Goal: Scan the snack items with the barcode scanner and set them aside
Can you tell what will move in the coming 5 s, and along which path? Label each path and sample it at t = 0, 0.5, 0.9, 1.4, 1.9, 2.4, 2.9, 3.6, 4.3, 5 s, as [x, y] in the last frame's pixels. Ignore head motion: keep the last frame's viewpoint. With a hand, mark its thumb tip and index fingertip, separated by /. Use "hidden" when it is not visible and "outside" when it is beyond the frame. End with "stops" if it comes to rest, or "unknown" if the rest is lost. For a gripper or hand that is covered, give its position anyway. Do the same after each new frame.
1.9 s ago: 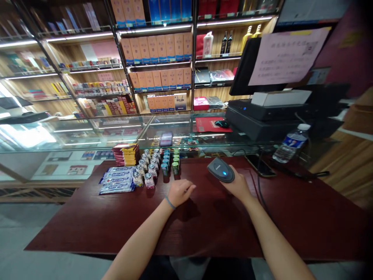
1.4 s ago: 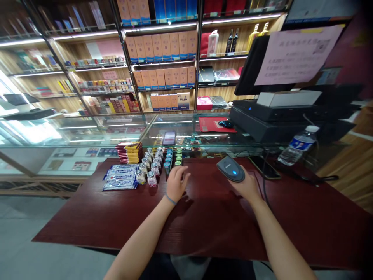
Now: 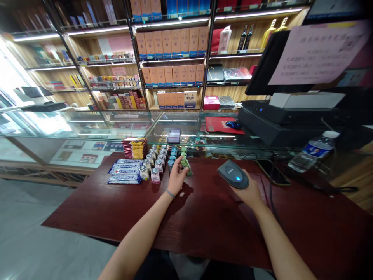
gray barcode scanner: [233, 175] [213, 188] [215, 189] [237, 170] [267, 166] [280, 168] [280, 169] [278, 169] [257, 168] [232, 173]
green mint tin: [186, 165] [181, 165] [182, 165] [195, 170] [225, 159] [238, 156] [240, 154] [238, 154] hidden hidden
left hand: [187, 168]/[183, 157] [180, 162]/[183, 156] [180, 163]/[184, 156] [196, 169]/[193, 163] [227, 162]/[222, 156] [238, 159]/[236, 154] [239, 156]/[238, 154] [238, 157]/[235, 153] [205, 160]/[203, 157] [189, 167]/[183, 154]
right hand: [230, 182]/[232, 174] [219, 196]/[213, 177] [219, 196]/[214, 186] [236, 176]/[241, 170] [261, 171]/[271, 168] [270, 172]/[282, 170] [271, 172]/[284, 169] [269, 171]/[281, 170] [247, 172]/[255, 169] [228, 180]/[233, 174]

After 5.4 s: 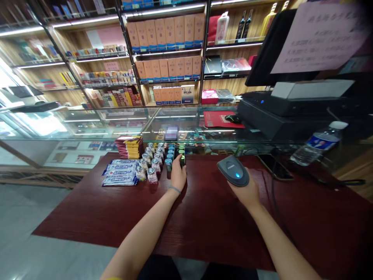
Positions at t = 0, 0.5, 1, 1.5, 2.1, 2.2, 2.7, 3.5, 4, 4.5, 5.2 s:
gray barcode scanner: [233, 171] [234, 171] [219, 184] [217, 186] [235, 169] [242, 168] [284, 164] [294, 166] [293, 167] [271, 164] [236, 170]
green mint tin: [182, 161] [187, 164] [188, 165] [187, 164] [192, 164] [197, 165] [233, 156] [242, 153] stops
left hand: [184, 166]/[182, 155] [190, 167]/[184, 156] [187, 164]/[187, 157] [186, 164]/[186, 157] [195, 167]/[191, 162] [200, 167]/[196, 163] [236, 160]/[231, 153] [243, 155]/[240, 152] [240, 157]/[237, 151] [218, 157]/[215, 152] [187, 160]/[181, 150]
right hand: [228, 178]/[234, 171] [229, 178]/[235, 169] [223, 191]/[218, 174] [224, 193]/[218, 180] [236, 175]/[240, 166] [241, 173]/[247, 164] [273, 168]/[287, 166] [280, 168]/[296, 165] [278, 168]/[295, 166] [262, 169]/[275, 166] [231, 175]/[238, 170]

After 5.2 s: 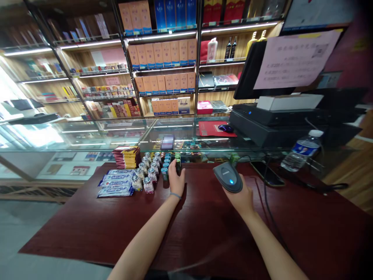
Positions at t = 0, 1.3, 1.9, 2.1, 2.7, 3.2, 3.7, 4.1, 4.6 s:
gray barcode scanner: [228, 177] [221, 183] [211, 193] [212, 190] [249, 172] [271, 172] [277, 174] [279, 174] [266, 173]
green mint tin: [178, 166] [188, 170] [186, 169] [186, 169] [202, 169] [233, 166] [238, 163] stops
left hand: [183, 169]/[177, 159] [186, 167]/[184, 160] [184, 165]/[184, 160] [184, 166]/[184, 160] [204, 169]/[199, 165] [235, 168]/[229, 165] [239, 166]/[235, 164] [236, 166]/[233, 163] [218, 165]/[212, 158]
right hand: [224, 183]/[230, 178] [222, 190]/[223, 179] [219, 199]/[215, 190] [220, 196]/[214, 185] [245, 177]/[254, 171] [262, 176]/[275, 173] [267, 176]/[279, 174] [267, 176]/[281, 174] [256, 176]/[269, 174]

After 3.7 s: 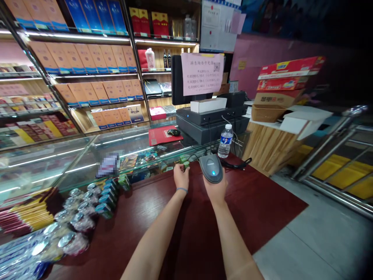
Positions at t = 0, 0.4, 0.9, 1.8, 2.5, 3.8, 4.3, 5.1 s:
gray barcode scanner: [211, 168] [212, 168] [204, 170] [181, 183] [181, 184] [161, 211] [165, 202] [204, 167]
green mint tin: [124, 184] [124, 184] [124, 184] [123, 185] [124, 185] [131, 188] [131, 189] [176, 171]
left hand: [188, 167]/[184, 167] [186, 168]/[183, 166] [169, 174]/[162, 169] [131, 186]/[117, 179] [129, 184]/[123, 183] [129, 188]/[131, 184] [129, 189]/[130, 185] [180, 174]/[175, 172]
right hand: [205, 173]/[213, 168] [205, 173]/[214, 167] [197, 176]/[207, 170] [177, 191]/[182, 184] [176, 192]/[182, 184] [170, 214]/[164, 206] [172, 205]/[167, 196] [200, 174]/[207, 169]

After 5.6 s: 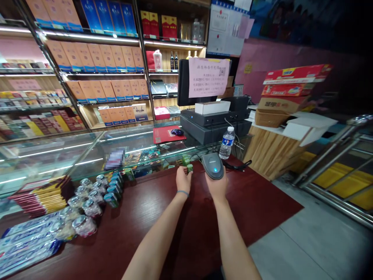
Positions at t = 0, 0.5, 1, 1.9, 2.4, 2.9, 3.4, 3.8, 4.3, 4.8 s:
gray barcode scanner: [213, 166] [213, 166] [210, 166] [177, 184] [178, 183] [178, 182] [162, 203] [162, 206] [167, 195] [194, 171]
green mint tin: [129, 174] [129, 174] [129, 174] [131, 175] [132, 173] [139, 180] [135, 184] [135, 184] [136, 184] [143, 187]
left hand: [192, 172]/[188, 170] [191, 171]/[187, 168] [186, 172]/[179, 166] [138, 175]/[124, 169] [136, 173]/[128, 170] [137, 177]/[138, 174] [132, 181]/[134, 179] [133, 180]/[135, 178] [133, 181]/[133, 179] [146, 186]/[138, 186]
right hand: [208, 170]/[214, 166] [207, 171]/[214, 166] [204, 171]/[211, 167] [176, 190]/[179, 182] [177, 189]/[180, 181] [176, 190]/[180, 181] [170, 206]/[163, 193] [170, 208]/[165, 202] [173, 200]/[169, 190] [188, 177]/[196, 171]

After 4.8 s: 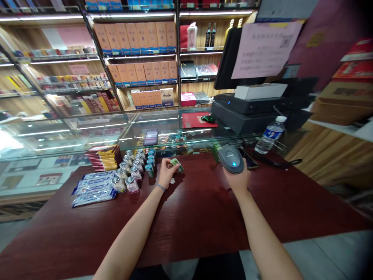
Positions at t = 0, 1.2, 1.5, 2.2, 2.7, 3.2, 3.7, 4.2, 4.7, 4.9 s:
gray barcode scanner: [231, 159] [257, 157] [257, 157] [255, 157] [239, 158] [206, 168] [198, 176] [196, 177] [193, 180] [189, 188]
green mint tin: [177, 165] [224, 158] stops
blue mint tin: [150, 171] [150, 171] [150, 171] [150, 171] [150, 171] [150, 171] [150, 171] [152, 173] [157, 176] [157, 177]
left hand: [179, 165]/[171, 163] [224, 161]/[220, 158] [224, 160]/[220, 157] [225, 163]/[218, 155] [196, 160]/[190, 153] [151, 170]/[145, 165] [158, 176]/[148, 163] [154, 176]/[152, 167] [157, 174]/[152, 165] [155, 173]/[157, 168]
right hand: [223, 164]/[232, 159] [246, 160]/[258, 157] [247, 160]/[257, 158] [245, 161]/[255, 157] [232, 163]/[241, 158] [204, 174]/[209, 167] [199, 181]/[200, 171] [199, 181]/[198, 172] [199, 184]/[196, 175] [197, 191]/[190, 180]

